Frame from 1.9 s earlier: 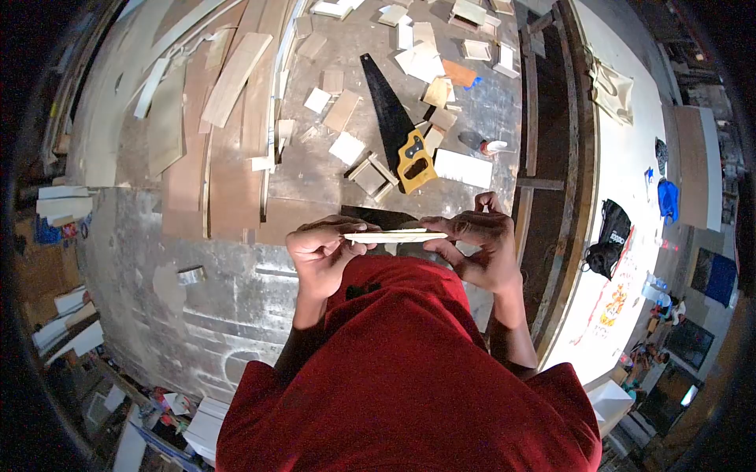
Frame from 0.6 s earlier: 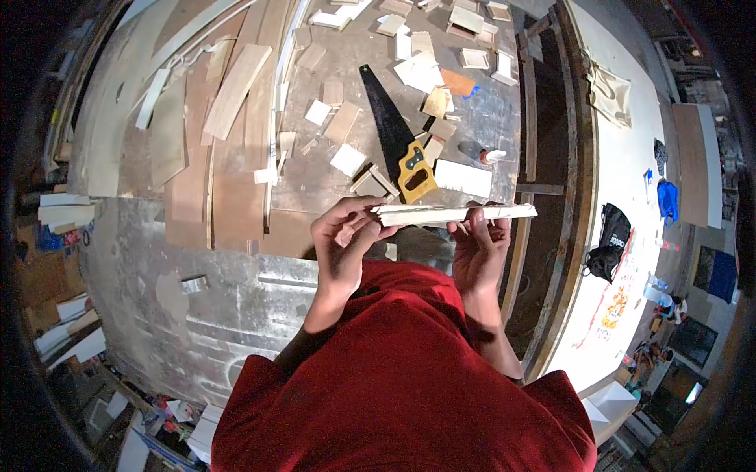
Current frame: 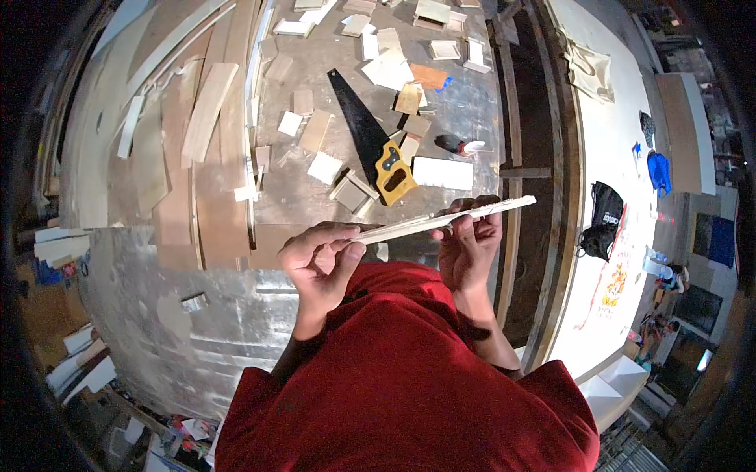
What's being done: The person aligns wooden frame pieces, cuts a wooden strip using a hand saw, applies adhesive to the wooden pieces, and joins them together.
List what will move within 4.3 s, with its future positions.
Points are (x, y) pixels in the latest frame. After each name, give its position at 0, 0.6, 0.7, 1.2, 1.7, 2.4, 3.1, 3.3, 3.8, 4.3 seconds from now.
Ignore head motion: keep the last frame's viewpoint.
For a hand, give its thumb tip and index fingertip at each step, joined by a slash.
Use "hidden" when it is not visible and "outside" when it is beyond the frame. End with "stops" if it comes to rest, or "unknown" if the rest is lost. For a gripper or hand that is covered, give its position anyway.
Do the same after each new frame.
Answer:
hand saw with yellow handle: (372, 139) (372, 139) (372, 139) (372, 139) (372, 139) (372, 139) (368, 134) (373, 136) (437, 120) (630, 218)
thin plywood strips held together: (442, 219) (458, 225) (459, 225) (471, 223) (478, 227) (496, 237) (419, 233) (402, 233) (442, 244) (522, 214)
left hand: (356, 244)/(349, 229) (363, 231)/(361, 223) (363, 230)/(360, 223) (387, 240)/(375, 227) (398, 240)/(383, 229) (450, 241)/(453, 227) (367, 262)/(370, 250) (343, 265)/(349, 252) (392, 255)/(393, 246) (503, 210)/(506, 211)
right hand: (466, 216)/(471, 199) (441, 238)/(450, 221) (444, 236)/(450, 220) (468, 229)/(471, 216) (468, 231)/(474, 226) (463, 242)/(470, 237) (386, 184)/(395, 189) (393, 186)/(401, 188) (484, 191)/(487, 187) (623, 244)/(620, 244)

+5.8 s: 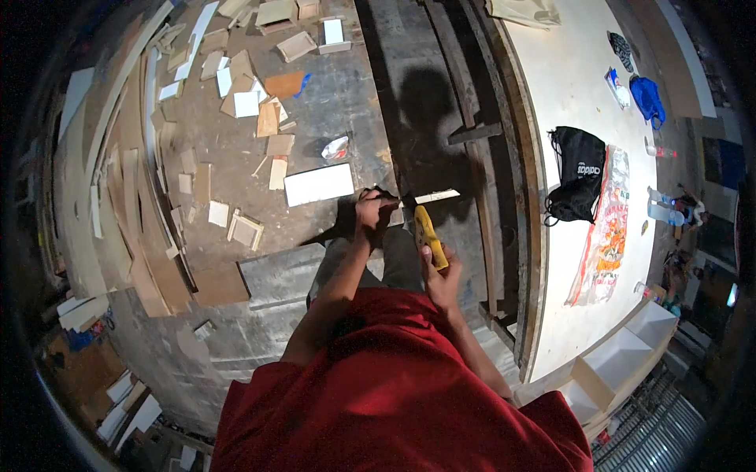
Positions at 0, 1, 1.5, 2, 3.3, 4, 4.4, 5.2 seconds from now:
hand saw with yellow handle: (419, 219) (405, 211) (409, 214) (412, 215) (405, 187) (408, 197) (411, 204) (439, 202)
thin plywood strips held together: (419, 201) (418, 196) (421, 198) (421, 199) (423, 195) (422, 196) (417, 203) (395, 203)
left hand: (394, 206)/(394, 202) (391, 202)/(389, 184) (393, 198)/(393, 181) (384, 183)/(380, 170) (381, 173)/(375, 160) (383, 175)/(378, 163) (378, 169)/(376, 161) (386, 192)/(382, 179)
right hand: (426, 248)/(427, 258) (408, 250)/(414, 252) (413, 254)/(414, 258) (413, 255)/(417, 263) (410, 222)/(408, 228) (412, 234)/(412, 237) (412, 240)/(412, 247) (445, 226)/(442, 244)

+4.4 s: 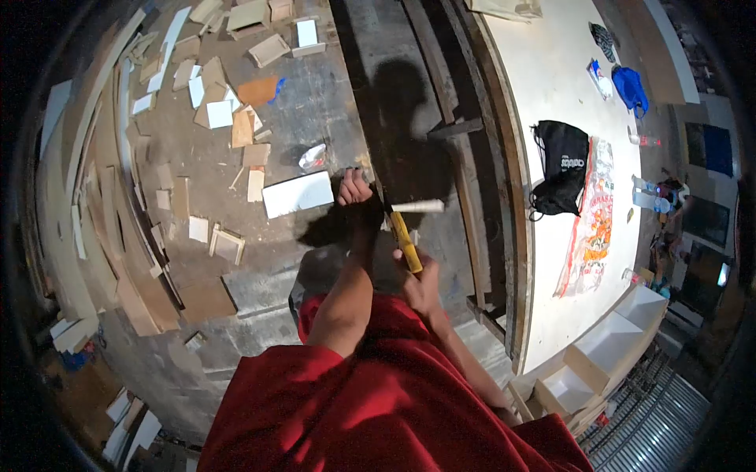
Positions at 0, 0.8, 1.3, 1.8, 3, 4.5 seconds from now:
hand saw with yellow handle: (395, 216) (423, 210) (449, 199) (342, 167) (184, 167) (190, 167)
thin plywood strips held together: (399, 208) (377, 210) (372, 208) (280, 274) (168, 313) (194, 312)
left hand: (358, 175)/(355, 167) (367, 198)/(362, 186) (363, 217)/(365, 206) (275, 283)/(279, 271) (171, 326)/(172, 316) (203, 327)/(196, 314)
right hand: (397, 251)/(397, 257) (430, 232)/(428, 250) (454, 223)/(451, 239) (420, 265)/(414, 252) (214, 195)/(231, 187) (223, 236)/(222, 226)

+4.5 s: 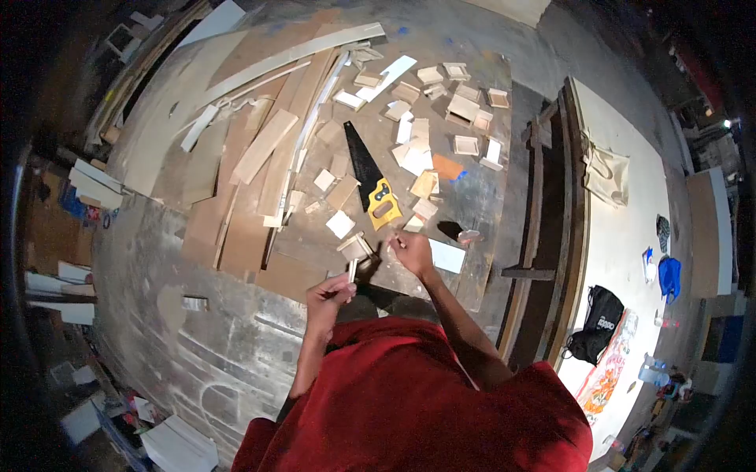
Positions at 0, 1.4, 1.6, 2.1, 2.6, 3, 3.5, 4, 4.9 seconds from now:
thin plywood strips held together: (352, 273) (435, 277) (420, 272) (422, 276) (415, 271) (423, 264) (436, 261) (435, 250) (432, 234)
small narrow wood scrap: (397, 242) (456, 285) stops
left hand: (351, 288)/(349, 276) (434, 288)/(441, 275) (421, 284)/(425, 270) (423, 287)/(418, 254) (422, 286)/(415, 254) (428, 273)/(418, 236) (449, 259)/(442, 246) (473, 249)/(472, 231) (429, 222)/(444, 232)
right hand: (392, 243)/(392, 236) (469, 280)/(466, 278) (470, 279)/(473, 274) (481, 233)/(488, 239) (487, 232)/(488, 238) (490, 233)/(493, 239) (483, 237)/(487, 239) (484, 231)/(488, 231) (488, 235)/(491, 238)

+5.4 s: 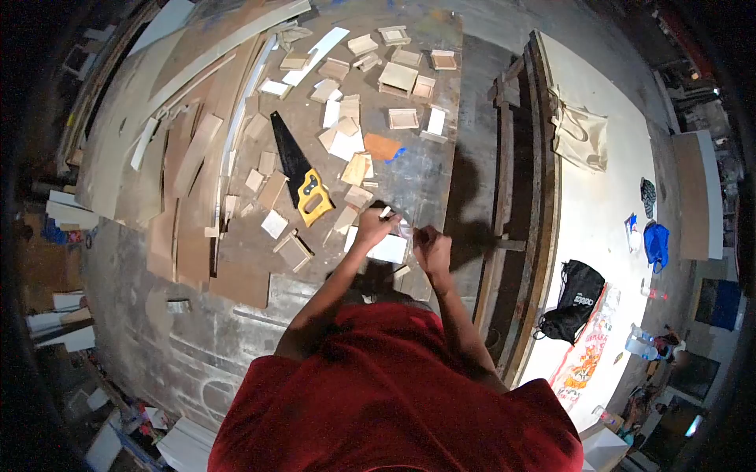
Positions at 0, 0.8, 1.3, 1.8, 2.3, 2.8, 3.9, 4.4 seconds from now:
thin plywood strips held together: (384, 214) (384, 218) (364, 230) (335, 249) (311, 287) (302, 303) stops
flat wooden glue spreader stick: (409, 230) (406, 234) (417, 232) (405, 234) (397, 271) (377, 281) (380, 285) (355, 282)
left hand: (399, 217)/(393, 220) (401, 220)/(389, 224) (376, 207)/(379, 218) (331, 230)/(358, 233) (301, 272)/(333, 260) (289, 287)/(311, 275) (285, 326)/(309, 290) (285, 311)/(303, 289)
right hand: (414, 231)/(422, 236) (417, 233)/(417, 236) (435, 235)/(428, 242) (439, 247)/(430, 244) (438, 286)/(429, 267) (407, 301)/(412, 283) (421, 306)/(424, 294) (396, 304)/(394, 287)

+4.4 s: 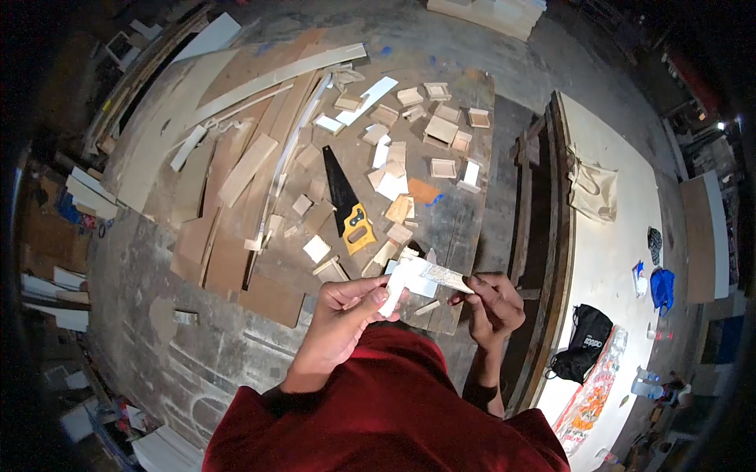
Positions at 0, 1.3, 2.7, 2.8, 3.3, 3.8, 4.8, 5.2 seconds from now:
thin plywood strips held together: (396, 288) (387, 272) (365, 267) (365, 268) (373, 266) (372, 266) (415, 309) (420, 316)
flat wooden glue spreader stick: (439, 275) (450, 263) (447, 265) (438, 268) (411, 282) (431, 268) (448, 217) (424, 227)
left hand: (383, 293)/(397, 278) (366, 293)/(365, 282) (347, 292)/(345, 278) (348, 292)/(346, 277) (350, 290)/(348, 280) (350, 292)/(349, 279) (396, 326)/(392, 321) (403, 337)/(399, 330)
right hand: (470, 293)/(470, 278) (483, 287)/(484, 275) (478, 289)/(474, 271) (478, 282)/(468, 272) (455, 279)/(446, 285) (476, 270)/(468, 275) (473, 242)/(459, 229) (458, 244)/(443, 242)

